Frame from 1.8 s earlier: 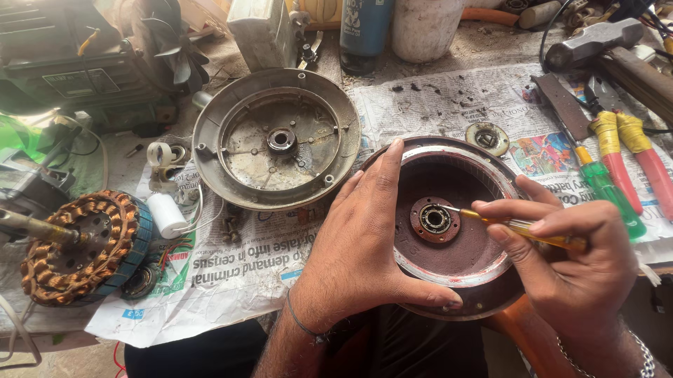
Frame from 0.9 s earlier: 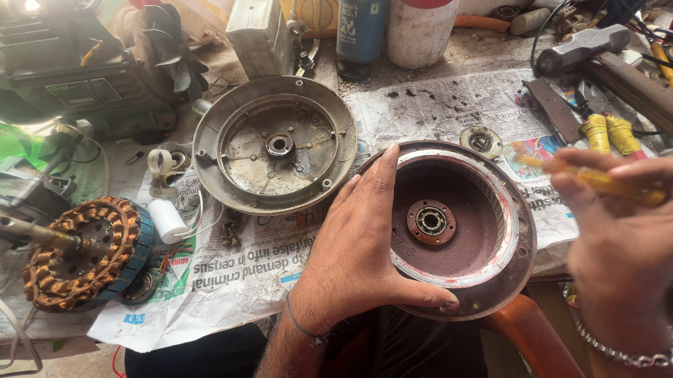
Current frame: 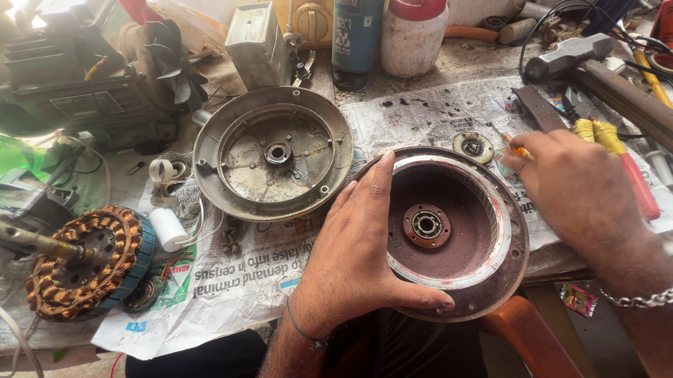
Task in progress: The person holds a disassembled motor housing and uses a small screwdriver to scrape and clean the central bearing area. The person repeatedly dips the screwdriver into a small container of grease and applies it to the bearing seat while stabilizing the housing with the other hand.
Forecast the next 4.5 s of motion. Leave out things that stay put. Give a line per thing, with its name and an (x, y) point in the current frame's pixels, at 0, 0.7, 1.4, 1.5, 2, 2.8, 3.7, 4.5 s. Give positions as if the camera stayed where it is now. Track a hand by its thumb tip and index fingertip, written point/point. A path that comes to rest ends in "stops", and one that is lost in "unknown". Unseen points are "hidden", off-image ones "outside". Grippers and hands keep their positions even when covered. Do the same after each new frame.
small yellow tester screwdriver: (527, 155) (537, 160) (549, 174) (571, 161) (504, 204) (489, 209) (515, 205) (479, 215)
right hand: (508, 159)/(521, 146) (521, 152)/(530, 144) (543, 181)/(545, 168) (548, 167)/(545, 136) (493, 221)/(521, 178) (475, 213)/(522, 174) (503, 211)/(570, 154) (467, 231)/(502, 192)

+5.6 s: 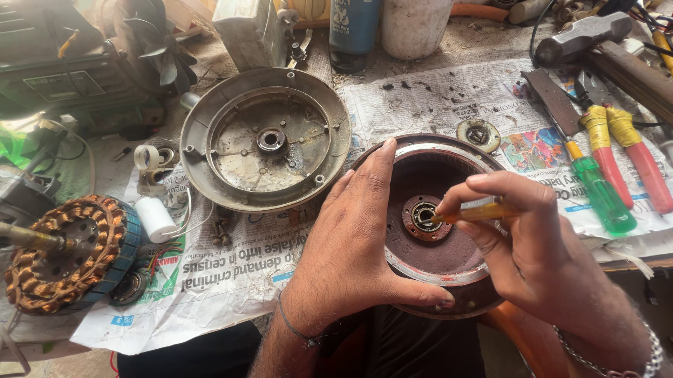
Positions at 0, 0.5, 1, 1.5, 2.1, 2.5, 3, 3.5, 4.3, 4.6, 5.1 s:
small yellow tester screwdriver: (475, 214) (477, 221) (477, 264) (450, 280) (449, 268) (480, 239) (499, 238) (496, 235) (487, 242) (488, 242) (481, 239)
right hand: (464, 232)/(480, 180) (470, 236)/(478, 198) (469, 284)/(467, 267) (435, 293)/(434, 255) (451, 296)/(438, 271) (492, 260)/(497, 249) (516, 251)/(540, 231) (512, 243)/(544, 229) (501, 249)/(527, 239) (504, 249)/(527, 238) (490, 246)/(515, 238)

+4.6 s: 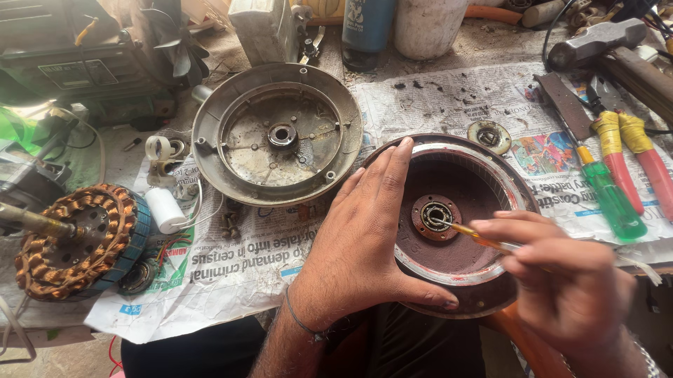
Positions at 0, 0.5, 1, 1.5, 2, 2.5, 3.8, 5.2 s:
small yellow tester screwdriver: (494, 245) (487, 241) (489, 243) (484, 245) (488, 187) (463, 156) (481, 207) (470, 180)
right hand: (510, 251)/(534, 242) (496, 249)/(522, 241) (503, 254)/(528, 244) (465, 254)/(500, 226) (462, 200)/(499, 156) (448, 167)/(474, 119) (465, 220)/(473, 183) (470, 200)/(466, 165)

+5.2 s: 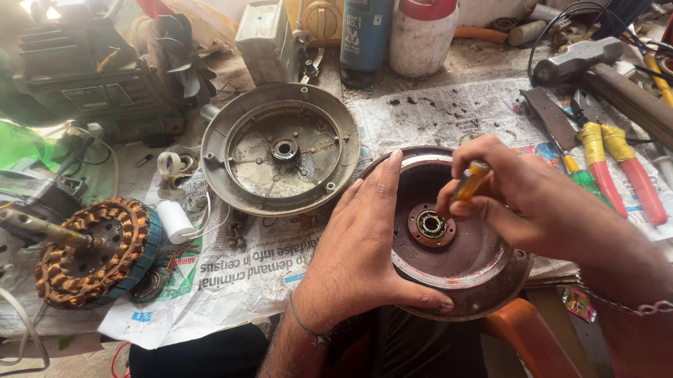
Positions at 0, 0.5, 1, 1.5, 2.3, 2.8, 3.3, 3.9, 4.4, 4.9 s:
small yellow tester screwdriver: (465, 189) (458, 201) (470, 205) (508, 216) (489, 266) (495, 264) (529, 251) (590, 178) (567, 149) (538, 164)
right hand: (466, 208)/(461, 175) (449, 216)/(455, 189) (457, 221)/(471, 187) (487, 224)/(528, 193) (469, 269)/(480, 256) (469, 261)/(474, 238) (502, 254)/(515, 234) (561, 176)/(586, 168) (554, 143)/(569, 133) (530, 160)/(546, 159)

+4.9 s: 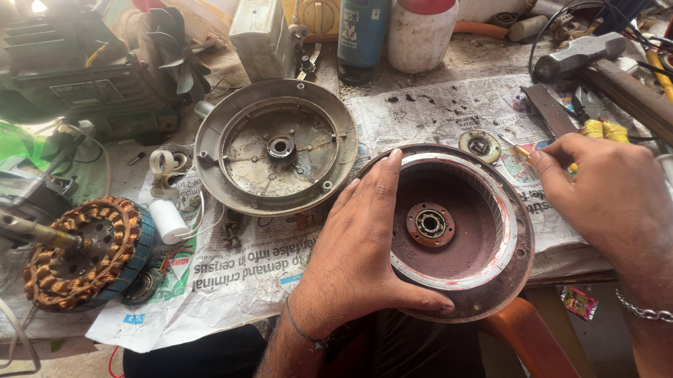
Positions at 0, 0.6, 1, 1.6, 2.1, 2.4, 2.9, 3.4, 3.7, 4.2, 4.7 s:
small yellow tester screwdriver: (538, 162) (544, 163) (544, 159) (533, 164) (563, 175) (572, 189) (501, 214) (500, 217) (501, 214) (496, 210) (496, 200)
right hand: (530, 157)/(546, 156) (539, 160)/(546, 153) (535, 164)/(545, 149) (545, 170)/(558, 174) (552, 175)/(559, 168) (550, 201)/(586, 169) (482, 225)/(516, 188) (482, 222)/(518, 198) (483, 221)/(522, 194) (482, 216)/(515, 189) (479, 211)/(509, 175)

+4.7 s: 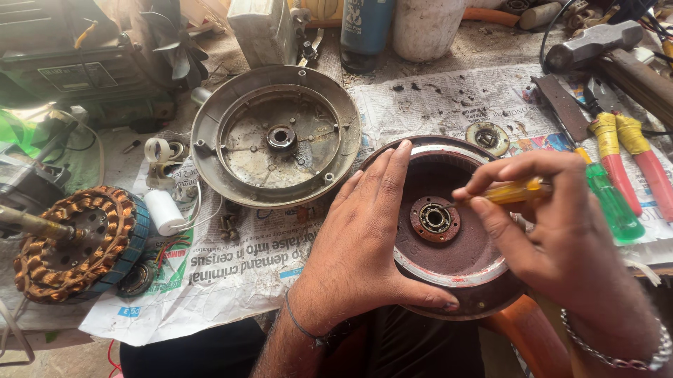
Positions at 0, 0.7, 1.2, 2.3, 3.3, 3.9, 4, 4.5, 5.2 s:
small yellow tester screwdriver: (502, 194) (496, 195) (498, 208) (483, 217) (471, 263) (468, 270) (462, 266) (550, 235) (516, 148)
right hand: (483, 206)/(516, 169) (475, 207)/(511, 171) (473, 214)/(516, 178) (460, 227)/(497, 193) (440, 256)/(465, 244) (455, 286)/(445, 255) (460, 293)/(444, 266) (544, 247)/(562, 225) (508, 157)/(501, 129)

